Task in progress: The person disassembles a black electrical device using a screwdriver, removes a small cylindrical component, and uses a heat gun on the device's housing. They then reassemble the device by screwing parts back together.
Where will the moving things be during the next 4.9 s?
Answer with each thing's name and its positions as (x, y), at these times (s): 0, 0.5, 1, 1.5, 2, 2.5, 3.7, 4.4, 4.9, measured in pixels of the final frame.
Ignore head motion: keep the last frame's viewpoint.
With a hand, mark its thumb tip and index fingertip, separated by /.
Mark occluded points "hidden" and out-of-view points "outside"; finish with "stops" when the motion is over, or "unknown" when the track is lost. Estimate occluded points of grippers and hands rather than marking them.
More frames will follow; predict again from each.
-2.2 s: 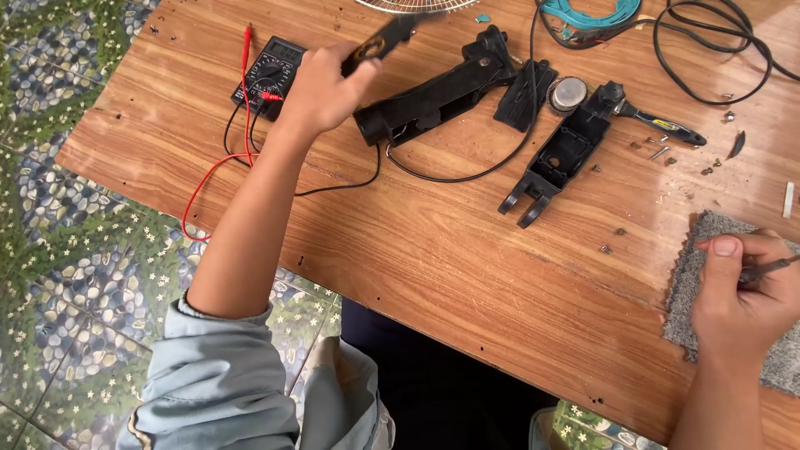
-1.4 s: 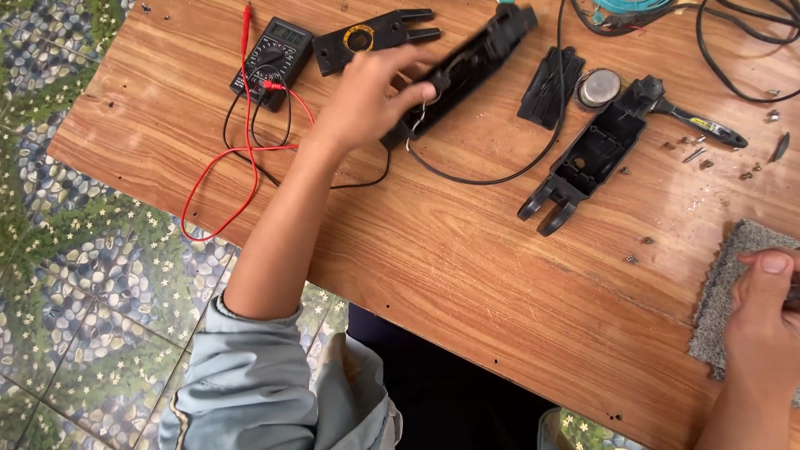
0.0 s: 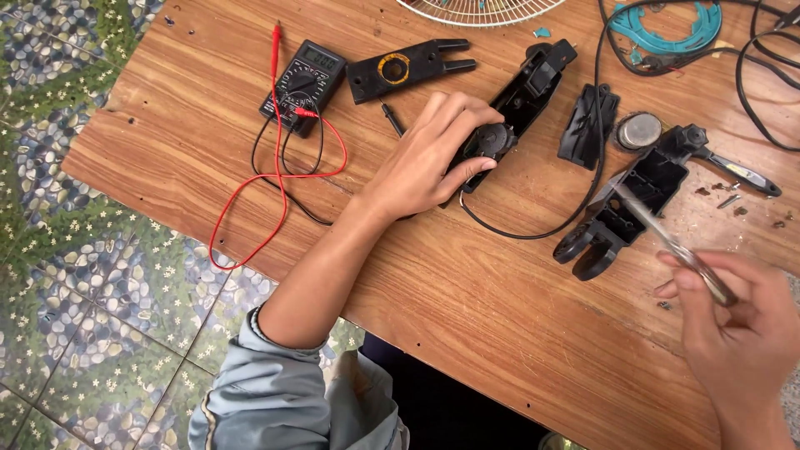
clear-handled screwdriver: (675, 244) (588, 138) (565, 151) (558, 153) (562, 149) (552, 147) (546, 163) (547, 164) (548, 170)
small round black wired switch: (491, 140) (474, 142) (473, 142) (474, 138) (473, 138) (469, 138) (472, 141) stops
left hand: (495, 162)/(498, 119) (471, 162)/(484, 120) (466, 163)/(468, 133) (467, 154)/(469, 131) (463, 153)/(468, 128) (460, 154)/(470, 128) (467, 151)/(475, 131) (468, 151)/(477, 129) (472, 156)/(479, 133)
right hand: (679, 269)/(712, 249) (608, 152)/(624, 124) (583, 153)/(592, 143) (578, 156)/(586, 145) (584, 151)/(594, 137) (574, 151)/(582, 141) (557, 178)/(560, 163) (558, 181)/(567, 160) (557, 174)/(576, 127)

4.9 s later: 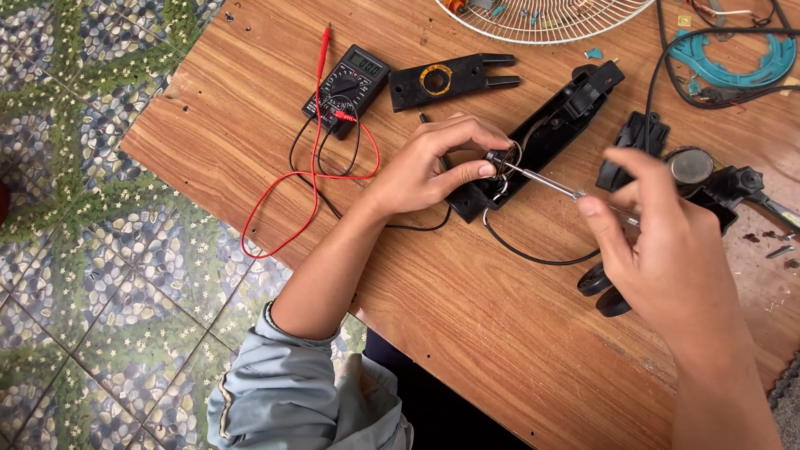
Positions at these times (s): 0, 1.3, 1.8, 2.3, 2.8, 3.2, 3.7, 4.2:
clear-handled screwdriver: (578, 195) (577, 207) (580, 207) (572, 210) (572, 214) (573, 217) (577, 215) hidden
small round black wired switch: (499, 160) (509, 176) (514, 182) (521, 189) (523, 189) (525, 191) (523, 191) (518, 185)
left hand: (494, 173)/(504, 149) (507, 190)/(517, 167) (512, 194)/(526, 173) (516, 199)/(531, 182) (520, 201)/(533, 182) (521, 196)/(537, 182) (523, 197)/(536, 181) (517, 195)/(531, 178)
right hand: (587, 201)/(616, 151) (558, 207)/(577, 207) (564, 208)/(576, 208) (559, 213)/(572, 210) (581, 203)/(572, 188) (544, 199)/(531, 206) (541, 208)/(539, 202) (528, 274)/(529, 278)

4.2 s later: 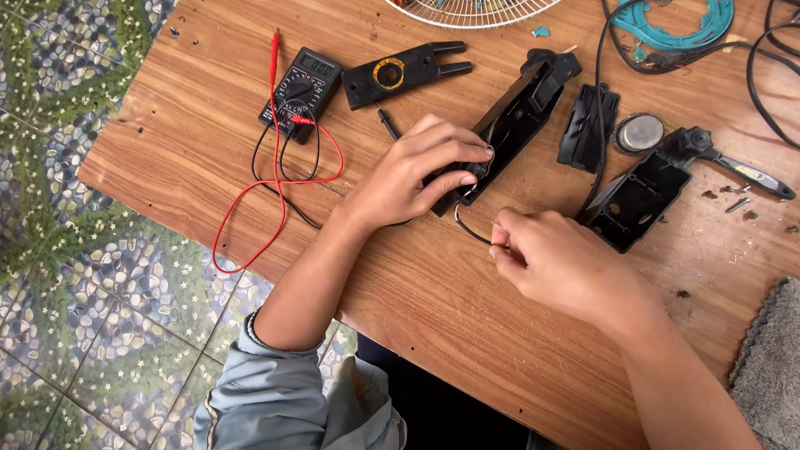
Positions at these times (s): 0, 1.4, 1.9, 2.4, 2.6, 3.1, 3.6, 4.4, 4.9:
small round black wired switch: (476, 167) (462, 143) (464, 145) stops
left hand: (477, 177)/(488, 159) (461, 152)/(474, 126) (459, 153)/(475, 125) (462, 157)/(478, 130) (462, 157)/(475, 129) (462, 160)/(477, 133) (457, 154)/(470, 126) (461, 161)/(474, 132) (461, 160)/(474, 131)
right hand: (502, 254)/(504, 258) (535, 186)/(539, 173) (521, 185)/(511, 185) (529, 182)/(524, 199) (530, 182)/(524, 199) (528, 185)/(525, 207) (518, 185)/(525, 195) (520, 187)/(525, 186) (515, 184)/(524, 183)

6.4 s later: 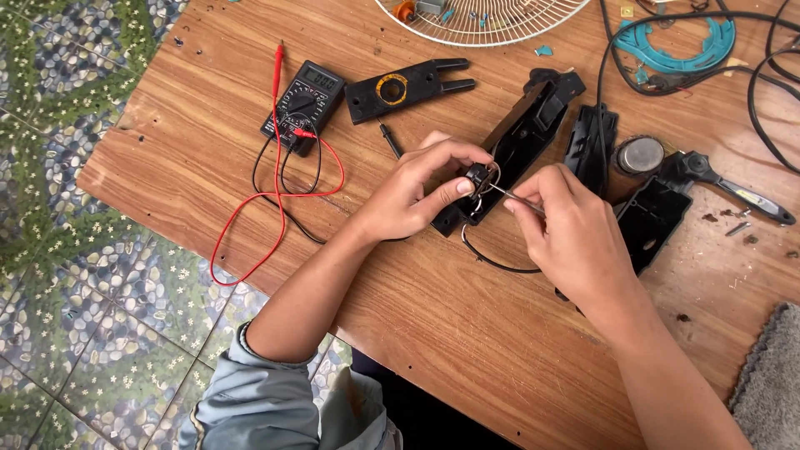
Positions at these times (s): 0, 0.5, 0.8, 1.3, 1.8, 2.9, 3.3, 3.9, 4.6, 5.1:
clear-handled screwdriver: (535, 207) (535, 209) (548, 213) (530, 198) (518, 187) (522, 186) (517, 186) (513, 189) hidden hidden
left hand: (473, 187)/(487, 159) (477, 188)/(494, 160) (476, 186)/(489, 160) (479, 188)/(495, 159) (479, 181)/(492, 151) (482, 193)/(493, 162) (480, 187)/(491, 157) (478, 186)/(496, 156) (482, 192)/(502, 154) (486, 205)/(504, 162)
right hand: (517, 203)/(522, 199) (520, 210)/(528, 200) (518, 206)/(524, 194) (508, 189)/(508, 190) (508, 189)/(511, 187) (515, 197)/(521, 191) (517, 194)/(522, 190) (502, 190)/(514, 185) (497, 190)/(505, 185) (509, 184)/(497, 185)

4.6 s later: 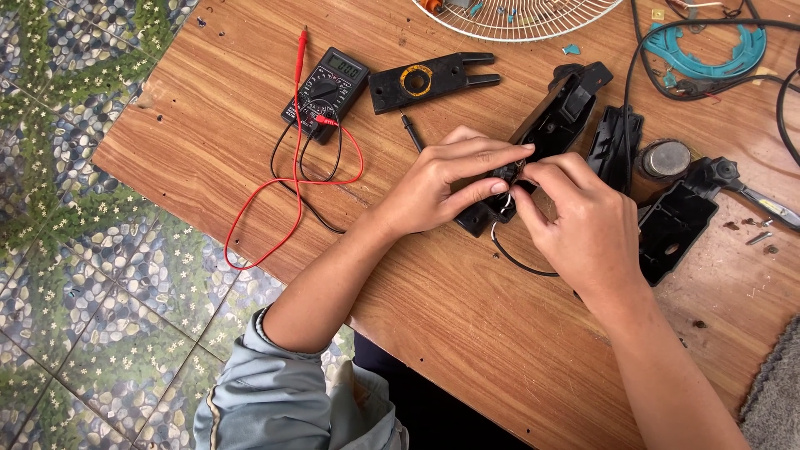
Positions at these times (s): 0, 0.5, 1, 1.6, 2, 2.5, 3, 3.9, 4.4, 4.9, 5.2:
clear-handled screwdriver: hidden hidden (545, 197) (539, 191) (534, 189) (537, 185) (533, 187) (540, 193) (535, 190) (530, 190) (528, 187)
left hand: (507, 185)/(529, 149) (509, 199)/(530, 157) (505, 201)/(520, 157) (508, 204)/(524, 160) (511, 204)/(526, 160) (513, 205)/(529, 162) (509, 205)/(526, 161) (507, 204)/(523, 162) stops

